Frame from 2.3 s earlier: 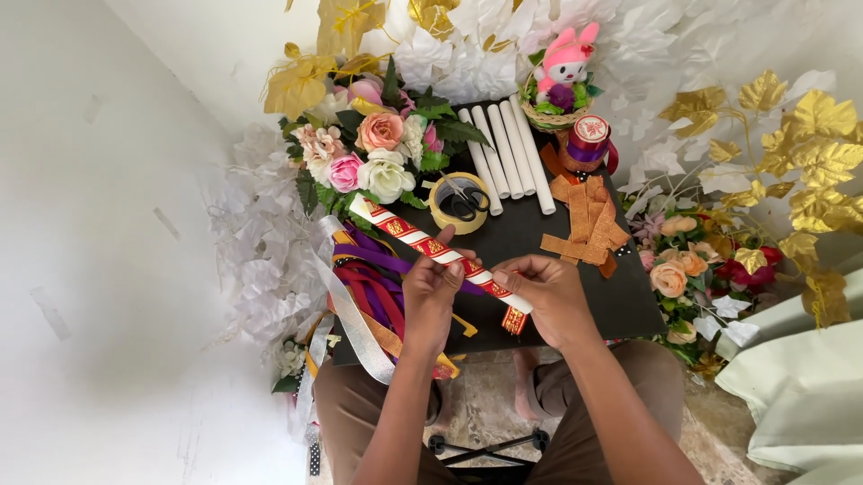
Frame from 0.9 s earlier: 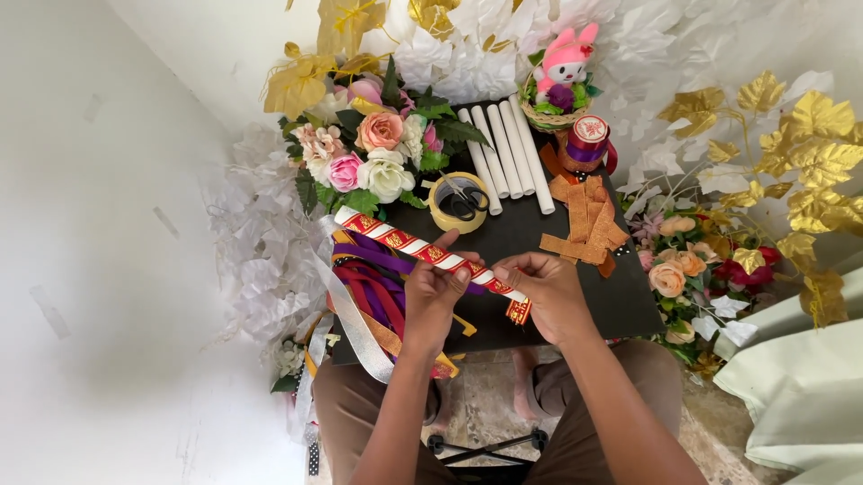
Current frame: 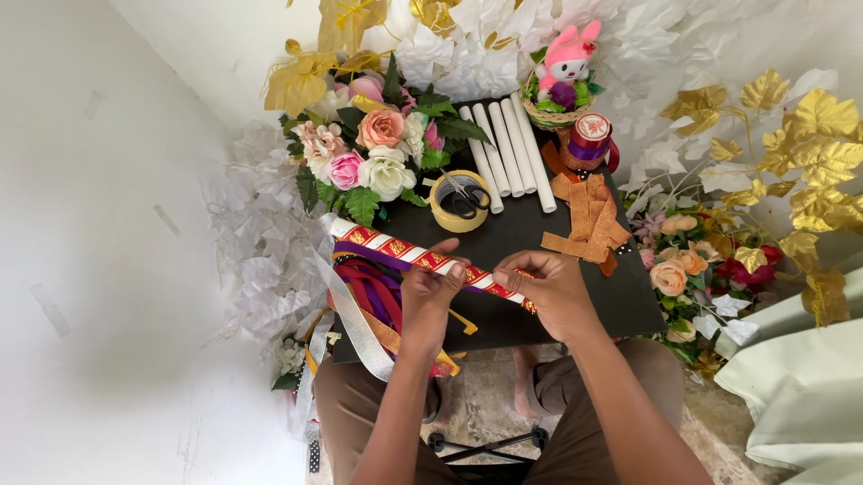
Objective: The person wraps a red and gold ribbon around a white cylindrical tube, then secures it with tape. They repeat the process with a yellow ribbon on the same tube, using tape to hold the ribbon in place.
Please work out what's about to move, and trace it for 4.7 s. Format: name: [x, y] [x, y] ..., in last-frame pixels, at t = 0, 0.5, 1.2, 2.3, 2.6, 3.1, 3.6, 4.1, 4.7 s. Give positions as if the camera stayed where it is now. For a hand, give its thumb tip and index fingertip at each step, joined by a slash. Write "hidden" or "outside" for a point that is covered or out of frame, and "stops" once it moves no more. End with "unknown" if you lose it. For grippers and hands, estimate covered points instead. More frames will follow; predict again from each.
white tube wrapped in red and gold ribbon: [429, 263] [433, 259] [430, 279] [445, 309] [447, 310] [445, 308] [444, 298] [451, 299] [504, 280]
left hand: [459, 266]/[453, 244] [462, 269]/[451, 231] [509, 306]/[493, 253] [514, 323]/[497, 323] [516, 324]/[501, 325] [528, 315]/[506, 311] [517, 286]/[495, 282] [524, 280]/[501, 256] [505, 265]/[516, 263]
right hand: [490, 277]/[500, 276] [497, 276]/[504, 282] [494, 289]/[504, 288] [525, 309]/[519, 294] [532, 325]/[523, 308] [535, 303]/[524, 297] [525, 289]/[511, 293] [533, 285]/[519, 291] [535, 286]/[534, 290]

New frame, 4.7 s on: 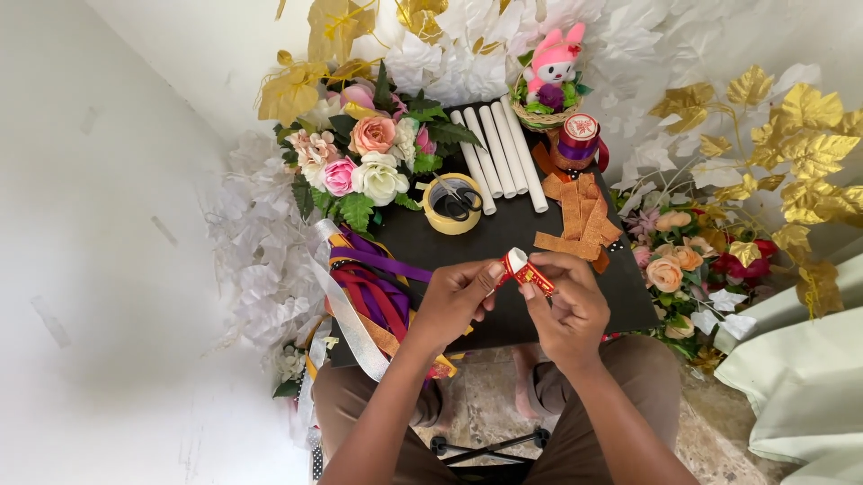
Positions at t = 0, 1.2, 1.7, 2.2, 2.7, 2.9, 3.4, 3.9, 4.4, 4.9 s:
white tube wrapped in red and gold ribbon: [496, 279] [494, 285] [482, 297] [458, 320] [452, 317] [454, 317] [453, 309] [486, 318] [468, 348] [478, 348]
left hand: [498, 264]/[509, 262] [505, 266]/[515, 272] [501, 262]/[516, 284] [518, 277]/[525, 281] [528, 288]/[518, 279] [530, 290]/[516, 280] [532, 293]/[512, 264] [524, 301]/[508, 321] [494, 297]/[502, 330] [507, 306]/[511, 342]
right hand: [527, 284]/[526, 288] [538, 282]/[526, 283] [568, 286]/[550, 299] [536, 286]/[528, 281] [534, 284]/[532, 267] [533, 286]/[533, 264] [540, 283]/[533, 264] [549, 295]/[537, 274] [548, 273]/[533, 265] [515, 301]/[492, 276]

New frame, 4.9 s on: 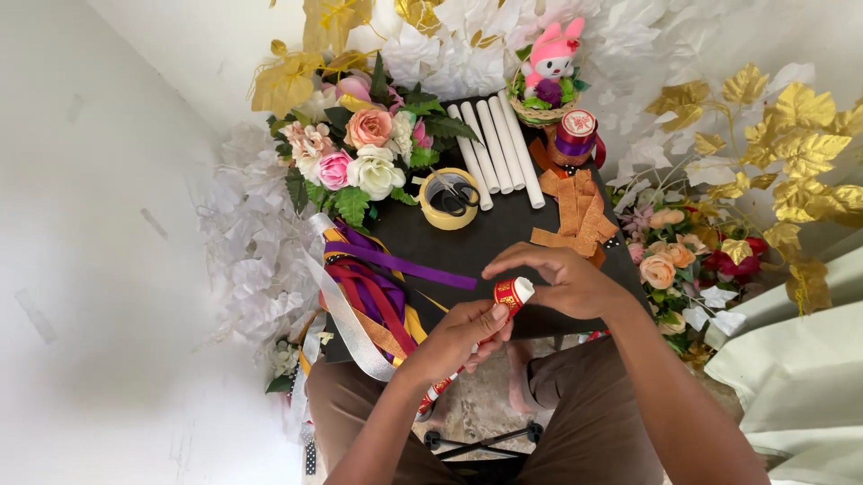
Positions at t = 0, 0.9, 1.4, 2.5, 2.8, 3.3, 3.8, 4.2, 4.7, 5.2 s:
white tube wrapped in red and gold ribbon: [475, 345] [474, 340] [474, 331] [482, 320] [485, 317] [482, 311] [480, 310] [481, 313] [482, 320] [475, 323]
left hand: [504, 303]/[507, 339] [505, 306]/[503, 337] [509, 300]/[508, 324] [533, 291]/[509, 294] [536, 286]/[511, 289] [531, 277]/[505, 282] [522, 283]/[499, 291] [526, 287]/[502, 292] [530, 298]/[510, 300] [533, 305]/[509, 304]
right hand: [512, 298]/[489, 272] [520, 277]/[508, 285] [528, 286]/[525, 299] [544, 274]/[541, 285] [548, 268]/[545, 275] [524, 266]/[532, 271] [534, 273]/[527, 276] [532, 267]/[535, 273] [538, 275]/[547, 263] [541, 291]/[539, 282]

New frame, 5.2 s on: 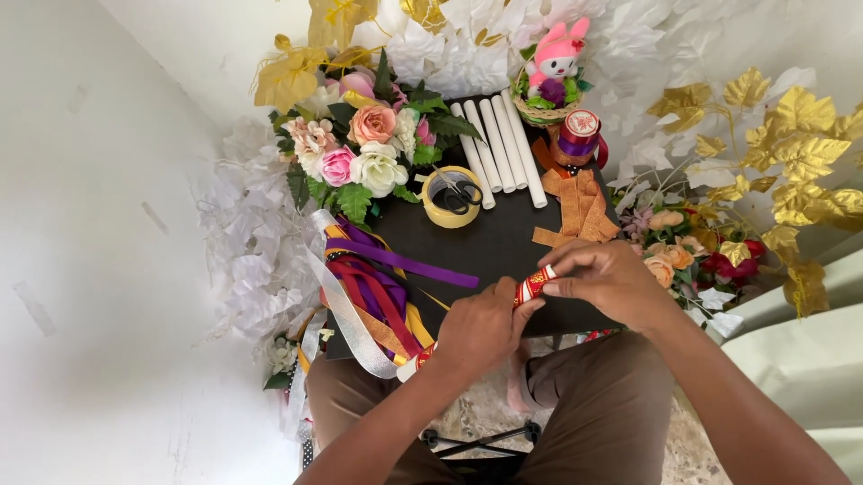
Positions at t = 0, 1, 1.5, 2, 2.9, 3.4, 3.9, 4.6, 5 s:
white tube wrapped in red and gold ribbon: [477, 322] [461, 280] [430, 303] [393, 310] [359, 315] [364, 313] [366, 310] [381, 307] [384, 306]
left hand: [536, 304]/[511, 303] [463, 248]/[460, 232] [506, 304]/[479, 292] [462, 298]/[441, 292] [428, 297]/[408, 294] [432, 293]/[413, 291] [434, 288]/[415, 287] [450, 287]/[430, 286] [453, 288]/[432, 286]
right hand: [545, 291]/[543, 281] [550, 268]/[548, 269] [513, 291]/[512, 294] [484, 270]/[483, 277] [424, 203]/[430, 207] [430, 204]/[426, 208] [428, 209]/[433, 209] [460, 268]/[460, 271] [465, 267]/[465, 271]

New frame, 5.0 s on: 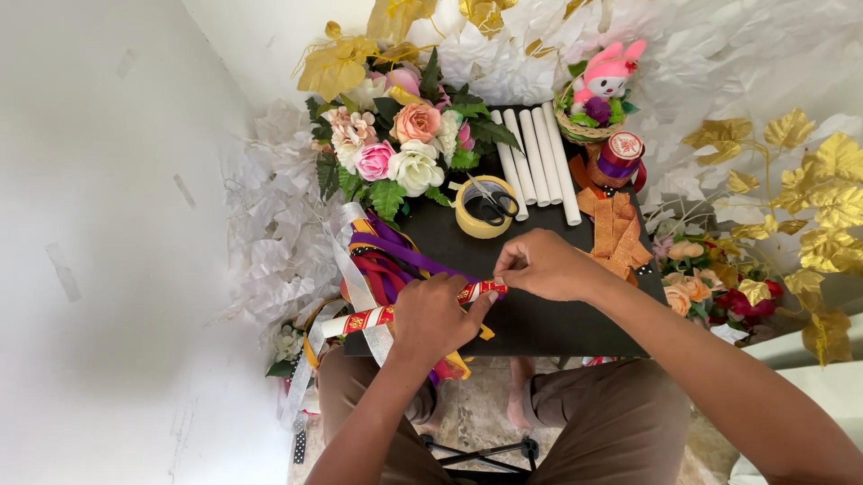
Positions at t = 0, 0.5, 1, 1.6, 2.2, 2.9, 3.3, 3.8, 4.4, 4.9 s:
white tube wrapped in red and gold ribbon: [415, 307] [421, 310] [435, 301] [462, 302] [483, 293] [469, 269] [461, 268] [494, 265] [471, 263] [505, 259]
yellow ribbon: [485, 331] [485, 331] [485, 331] [485, 331] [485, 331] [485, 331] [485, 331] [485, 331] [485, 331] [445, 297]
left hand: [490, 297]/[465, 292] [496, 305]/[471, 294] [501, 307]/[478, 290] [511, 307]/[488, 289] [534, 317]/[517, 271] [479, 247]/[468, 264] [485, 261]/[480, 253] [471, 276]/[473, 268] [404, 291]/[409, 281] [430, 278]/[418, 249]
right hand: [501, 277]/[500, 280] [504, 290]/[490, 263] [512, 286]/[501, 279] [519, 298]/[512, 281] [529, 299]/[519, 296] [546, 306]/[534, 301] [528, 296]/[532, 282] [543, 290]/[551, 278] [532, 284]/[545, 262] [490, 332]/[486, 328]

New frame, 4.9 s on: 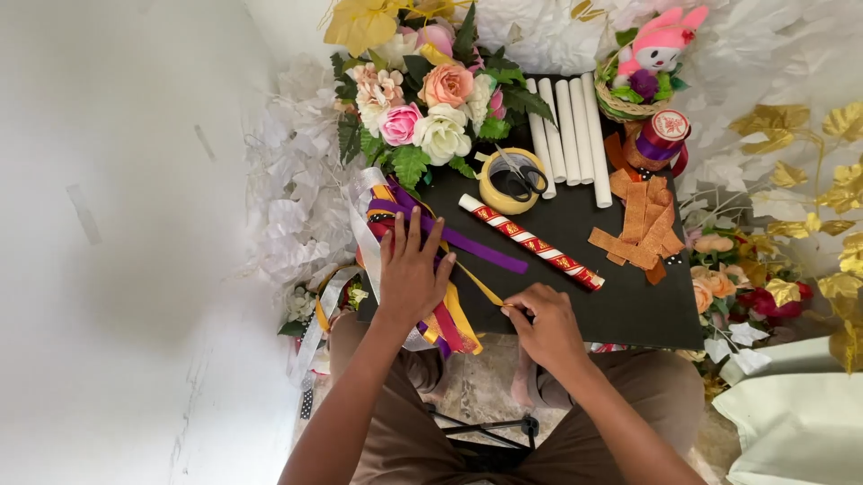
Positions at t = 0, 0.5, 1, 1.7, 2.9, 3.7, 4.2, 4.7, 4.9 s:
yellow ribbon: [465, 273] [520, 261] [688, 335] [651, 350] [511, 296] [503, 282] stops
black-handled scissors: [518, 175] [518, 175] [518, 175] [518, 175] [519, 169] [507, 214] [497, 212] stops
left hand: [451, 253]/[440, 221] [446, 254]/[437, 221] [445, 253]/[434, 217] [521, 297]/[524, 263] [481, 171]/[474, 189] [473, 183]/[467, 188] stops
right hand: [507, 312]/[504, 307] [595, 307]/[590, 300] [789, 343]/[782, 320] [557, 303]/[548, 312] [525, 187]/[532, 176] [498, 197]/[502, 226] [482, 193]/[491, 221] stops

